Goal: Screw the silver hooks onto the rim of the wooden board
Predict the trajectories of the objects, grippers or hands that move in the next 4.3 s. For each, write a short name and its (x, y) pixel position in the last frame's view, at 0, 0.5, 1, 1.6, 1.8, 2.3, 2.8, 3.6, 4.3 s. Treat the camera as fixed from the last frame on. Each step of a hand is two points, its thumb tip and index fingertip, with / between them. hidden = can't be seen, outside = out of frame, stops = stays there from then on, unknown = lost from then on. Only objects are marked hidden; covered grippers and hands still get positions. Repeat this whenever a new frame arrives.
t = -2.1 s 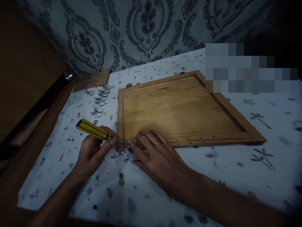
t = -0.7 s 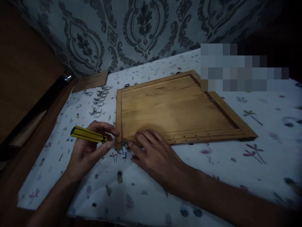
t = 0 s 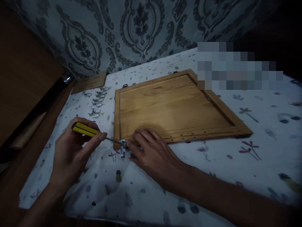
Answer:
yellow and black screwdriver: (93, 132) (94, 131) (99, 131) (96, 131) (96, 131) (93, 130) (97, 130) stops
left hand: (104, 133)/(95, 129) (103, 133)/(93, 121) (101, 131)/(104, 129) (92, 125)/(88, 118) (94, 125)/(91, 117) (86, 127)/(72, 118) (93, 129)/(84, 121) (93, 129)/(90, 121) (97, 105)/(101, 116)

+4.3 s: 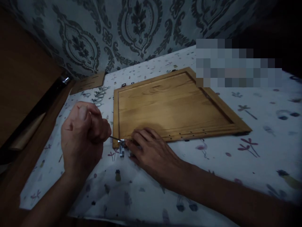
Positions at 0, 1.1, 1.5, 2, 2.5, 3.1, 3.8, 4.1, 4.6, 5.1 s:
yellow and black screwdriver: (96, 129) (98, 123) (94, 124) (98, 125) (99, 126) (90, 134) (89, 134) (90, 133) (91, 131) (93, 128)
left hand: (93, 105)/(98, 116) (99, 114)/(83, 108) (92, 115)/(78, 110) (96, 118)/(83, 112) (97, 118)/(94, 115) (88, 108)/(96, 122) (77, 105)/(88, 120) (78, 105)/(90, 121) (89, 104)/(95, 115) (97, 102)/(95, 107)

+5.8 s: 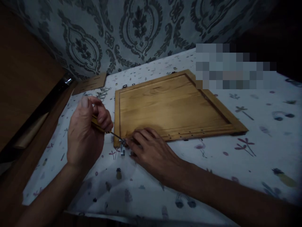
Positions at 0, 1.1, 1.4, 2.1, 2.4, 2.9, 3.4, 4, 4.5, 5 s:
yellow and black screwdriver: (97, 124) (97, 123) (92, 128) (101, 130) (99, 127) (99, 128) (96, 128) (97, 129) (96, 130) (99, 129)
left hand: (95, 90)/(101, 105) (97, 95)/(100, 111) (90, 97)/(95, 114) (106, 105)/(107, 108) (96, 96)/(100, 111) (103, 103)/(102, 112) (94, 99)/(99, 111) (87, 93)/(98, 110) (86, 95)/(97, 112) (101, 101)/(103, 115)

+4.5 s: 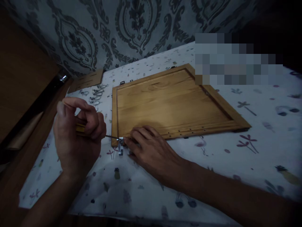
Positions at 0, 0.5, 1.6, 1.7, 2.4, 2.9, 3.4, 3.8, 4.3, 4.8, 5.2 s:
yellow and black screwdriver: (86, 131) (90, 130) (97, 123) (97, 121) (102, 118) (97, 116) (102, 118) (102, 119) (97, 127) (94, 127) (94, 127)
left hand: (70, 91)/(88, 111) (91, 97)/(95, 114) (100, 92)/(103, 110) (92, 86)/(99, 107) (101, 102)/(107, 111) (105, 110)/(105, 117) (113, 114)/(107, 122) (112, 116)/(106, 122) (106, 126)/(102, 126) (103, 130)/(92, 116) (97, 128)/(92, 112)

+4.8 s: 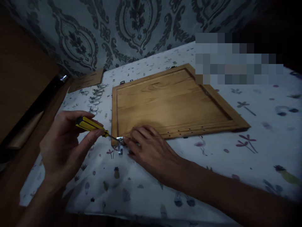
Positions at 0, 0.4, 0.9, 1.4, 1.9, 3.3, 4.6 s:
left hand: (103, 130)/(92, 115) (97, 128)/(92, 111) (97, 125)/(90, 110) (97, 127)/(91, 111) (95, 126)/(95, 113) (93, 124)/(84, 106) (95, 133)/(89, 115)

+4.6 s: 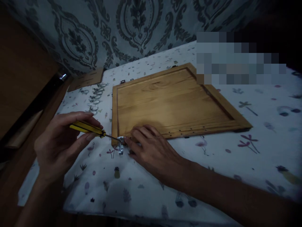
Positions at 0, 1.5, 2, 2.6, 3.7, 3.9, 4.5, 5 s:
yellow and black screwdriver: (92, 129) (89, 123) (89, 124) (91, 124) stops
left hand: (95, 132)/(90, 114) (92, 124)/(87, 108) (93, 126)/(87, 110) (94, 127)/(91, 109) (96, 123)/(90, 110) (93, 123)/(88, 108) (91, 124)/(88, 108) (90, 126)/(92, 109)

